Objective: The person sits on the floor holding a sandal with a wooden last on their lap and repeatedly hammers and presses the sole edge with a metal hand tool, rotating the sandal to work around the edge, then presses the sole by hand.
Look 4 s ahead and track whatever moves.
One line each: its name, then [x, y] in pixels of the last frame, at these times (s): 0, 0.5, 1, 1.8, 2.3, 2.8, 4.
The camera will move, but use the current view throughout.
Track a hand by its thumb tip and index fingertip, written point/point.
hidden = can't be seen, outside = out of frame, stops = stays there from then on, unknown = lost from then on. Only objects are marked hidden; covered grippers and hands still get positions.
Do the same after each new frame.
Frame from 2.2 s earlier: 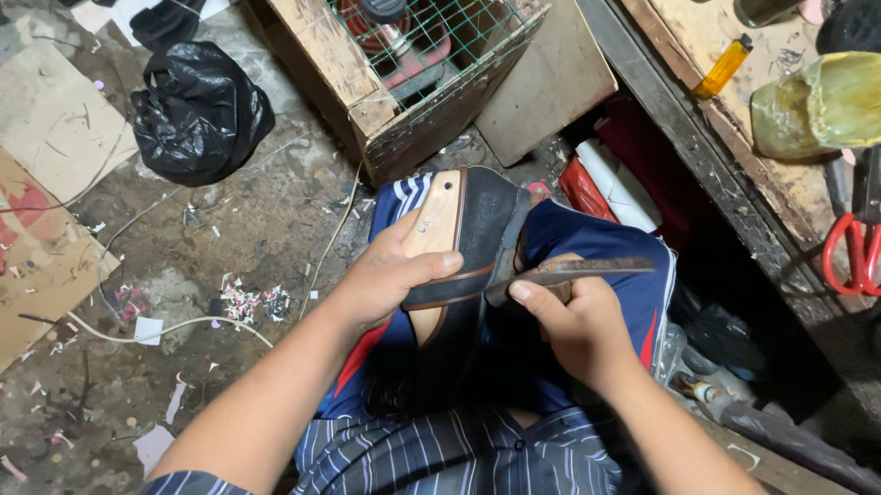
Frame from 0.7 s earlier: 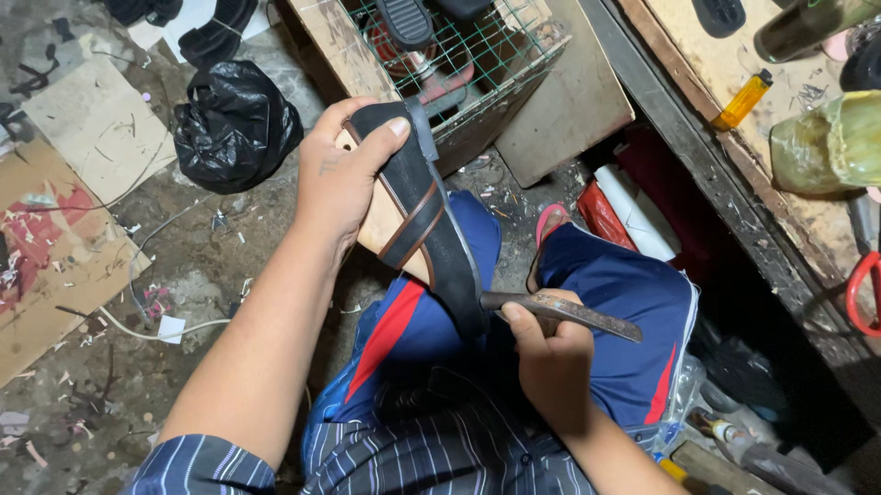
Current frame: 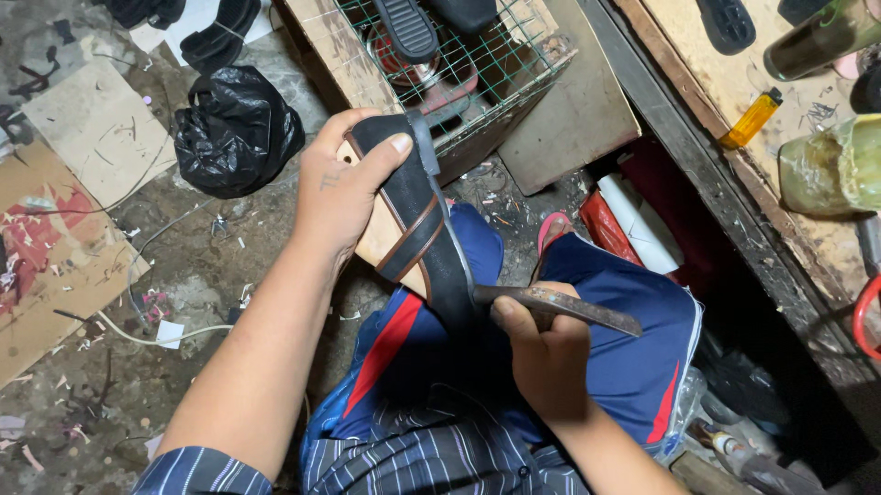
black sandal on a wooden last: [416, 227] [418, 216] [426, 212] [547, 385] [534, 337] [528, 336] [505, 328]
metal cobbler's hammer with wooden handle: [555, 304] [548, 264] [539, 224] [650, 368] [588, 257] [646, 312] [608, 359]
left hand: [403, 148]/[387, 120] [414, 143]/[400, 112] [422, 145]/[411, 113] [537, 318]/[541, 282] [534, 277]/[541, 254] [533, 255]/[537, 240] [542, 259]/[546, 248]
right hand: [505, 304]/[516, 301] [494, 272]/[515, 270] [484, 227]/[498, 228] [600, 373]/[619, 362] [567, 321]/[574, 287] [613, 329]/[613, 329] [562, 350]/[586, 344]

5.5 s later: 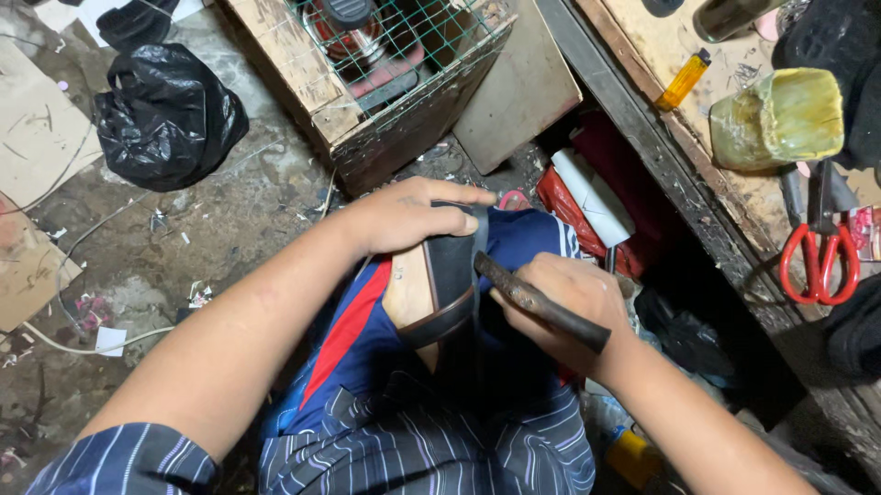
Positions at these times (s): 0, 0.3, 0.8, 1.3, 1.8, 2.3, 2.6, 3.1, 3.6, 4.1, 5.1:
black sandal on a wooden last: [443, 296] [436, 301] [433, 285] [427, 271] [430, 287] [429, 319] [466, 311] [482, 311] [525, 373] [509, 359] [452, 287]
metal cobbler's hammer with wooden handle: [537, 301] [573, 269] [522, 256] [518, 230] [536, 271] [596, 370] [591, 384] [638, 360] [663, 457] [714, 453] [595, 276]
left hand: [466, 228]/[488, 208] [455, 215]/[479, 215] [459, 191]/[472, 194] [449, 181]/[459, 189] [454, 233]/[470, 182] [465, 322]/[478, 229] [491, 330]/[492, 238] [510, 345]/[510, 248] [538, 396]/[541, 303] [529, 409]/[523, 302] [479, 368]/[492, 250]
right hand: [498, 297]/[521, 294] [536, 302]/[539, 271] [484, 251]/[504, 245] [480, 226]/[504, 218] [487, 266]/[514, 255] [515, 338]/[553, 329] [530, 333]/[573, 346] [542, 342]/[591, 344] [582, 419]/[614, 409] [595, 420]/[644, 425] [523, 277]/[531, 253]

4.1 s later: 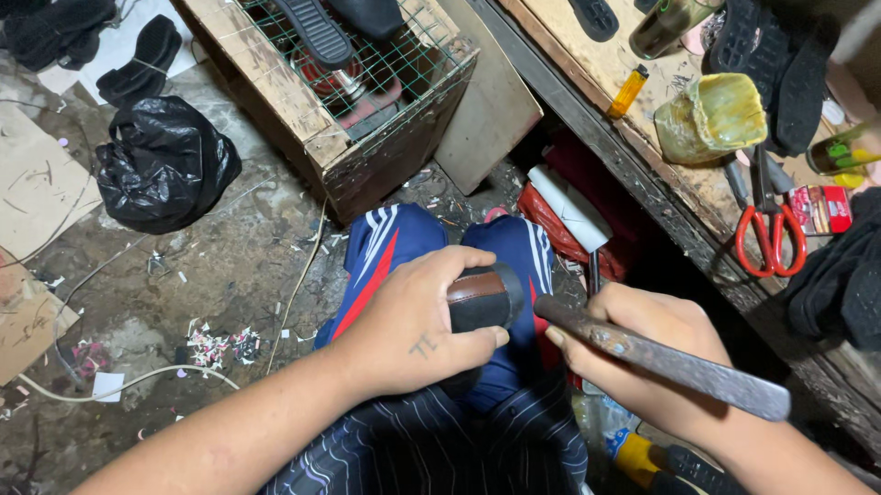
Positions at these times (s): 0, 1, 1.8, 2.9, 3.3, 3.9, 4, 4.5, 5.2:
black sandal on a wooden last: [479, 305] [423, 234] [496, 213] [563, 309] [580, 262] [590, 272] [590, 271] [601, 250] [475, 293]
metal cobbler's hammer with wooden handle: [647, 356] [542, 222] [634, 214] [675, 341] [675, 290] [697, 295] [691, 294] [693, 285] [554, 365]
left hand: [498, 343]/[487, 259] [445, 283]/[445, 191] [510, 259]/[499, 181] [598, 310]/[591, 282] [600, 278]/[585, 248] [617, 288]/[624, 263] [615, 285]/[619, 262] [624, 263]/[627, 240] [485, 274]/[482, 214]
right hand: [553, 345]/[594, 347] [480, 229]/[487, 214] [574, 214]/[570, 203] [615, 342]/[632, 354] [618, 290]/[632, 288] [635, 307]/[653, 314] [630, 300]/[653, 309] [632, 299]/[644, 302] [543, 402]/[563, 377]

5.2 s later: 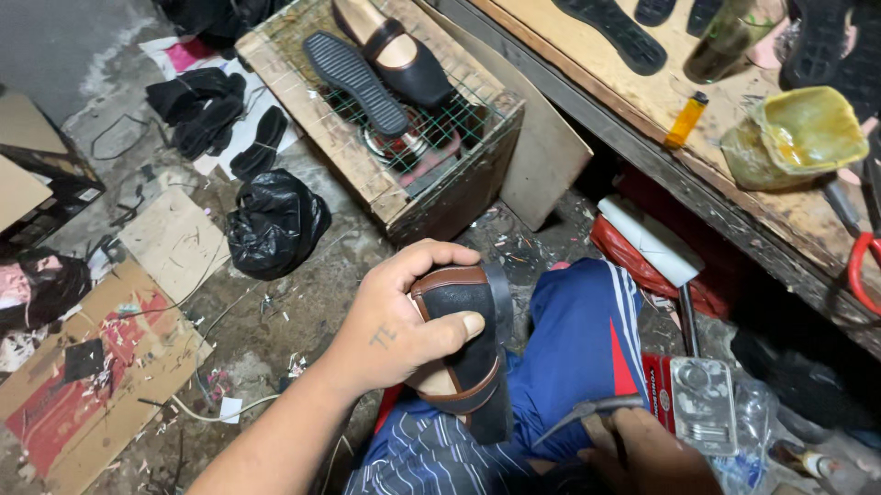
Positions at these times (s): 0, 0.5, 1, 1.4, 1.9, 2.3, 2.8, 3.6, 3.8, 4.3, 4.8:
black sandal on a wooden last: [465, 344] [478, 344] [490, 341] [501, 347] [525, 368] [555, 299] [555, 289] [526, 325] [521, 321] [483, 377] [440, 324]
metal cobbler's hammer with wooden handle: [589, 411] hidden hidden hidden [553, 434] [602, 416] [749, 426] [673, 370] [685, 362] [622, 411] [601, 424]
left hand: [471, 326]/[474, 270] [502, 366]/[473, 299] [513, 361]/[480, 296] [523, 381]/[511, 307] [552, 412]/[525, 325] [564, 347]/[556, 269] [561, 335]/[562, 252] [525, 362]/[539, 287] [526, 363]/[535, 284] [389, 370]/[450, 346] [429, 376]/[460, 330]
right hand: [583, 450]/[607, 424] [535, 324]/[502, 298] [538, 314]/[501, 297] [563, 332]/[525, 306] [574, 349]/[541, 329] [597, 456]/[622, 424] [672, 398]/[685, 368] [593, 371]/[622, 365] [599, 367]/[648, 370] [555, 425]/[551, 345] [578, 424]/[605, 395]

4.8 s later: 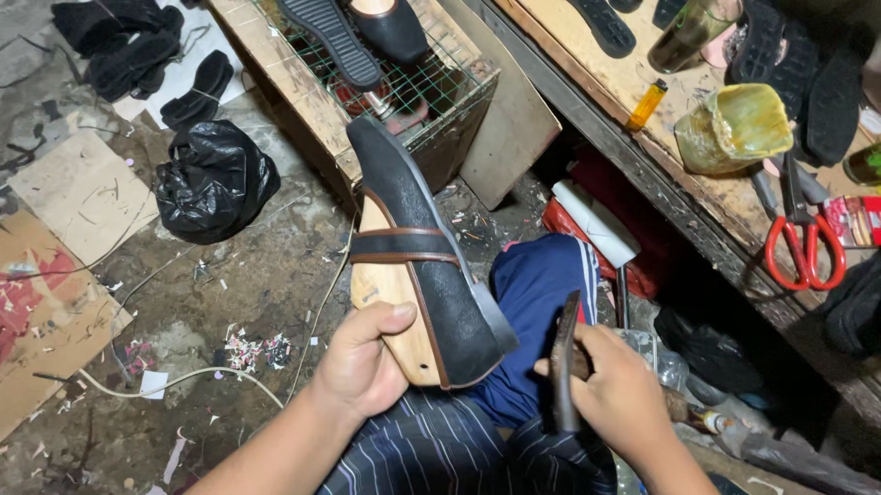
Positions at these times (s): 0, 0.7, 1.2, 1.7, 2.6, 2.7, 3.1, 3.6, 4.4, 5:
black sandal on a wooden last: [420, 261] [403, 237] [400, 256] [402, 258] [403, 250] [406, 252] [402, 251] [400, 227] [420, 243] [417, 264]
metal cobbler's hammer with wooden handle: [566, 360] [562, 355] [491, 300] [514, 255] [473, 223] [489, 235] [478, 277] [471, 225] [527, 228] [524, 338]
left hand: [408, 311]/[438, 270] [405, 302]/[419, 254] [350, 229]/[380, 214] [398, 174]/[395, 192] [408, 170]/[406, 187] [409, 173]/[407, 190] [408, 169]/[410, 188] [406, 145]/[400, 170] [437, 171]/[407, 176] [416, 175]/[421, 200]
right hand: [540, 368]/[564, 342] [540, 370]/[549, 353] [468, 337]/[473, 293] [498, 286]/[492, 257] [446, 255]/[460, 250] [460, 268]/[475, 261] [458, 292]/[469, 279] [448, 252]/[461, 240] [513, 271]/[511, 249] [501, 344]/[515, 307]

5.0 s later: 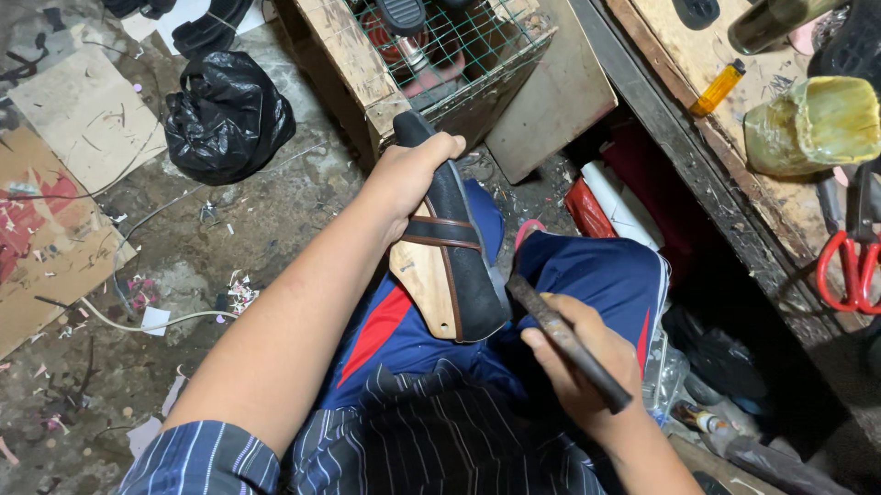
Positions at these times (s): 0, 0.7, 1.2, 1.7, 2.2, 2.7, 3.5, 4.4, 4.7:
metal cobbler's hammer with wooden handle: [564, 341] [536, 346] [520, 328] [520, 318] [528, 345] [539, 353] [539, 342] [538, 348] [566, 380]
left hand: [457, 142]/[457, 170] [461, 133]/[462, 162] [460, 136]/[457, 163] [453, 136]/[455, 165] [444, 134]/[441, 158] stops
right hand: [529, 338]/[549, 301] [518, 336]/[519, 301] [519, 323]/[516, 288] [513, 317]/[510, 277] [526, 338]/[523, 302] [541, 353]/[531, 318] [525, 333]/[524, 315] [527, 345]/[527, 324] [549, 363]/[546, 341]

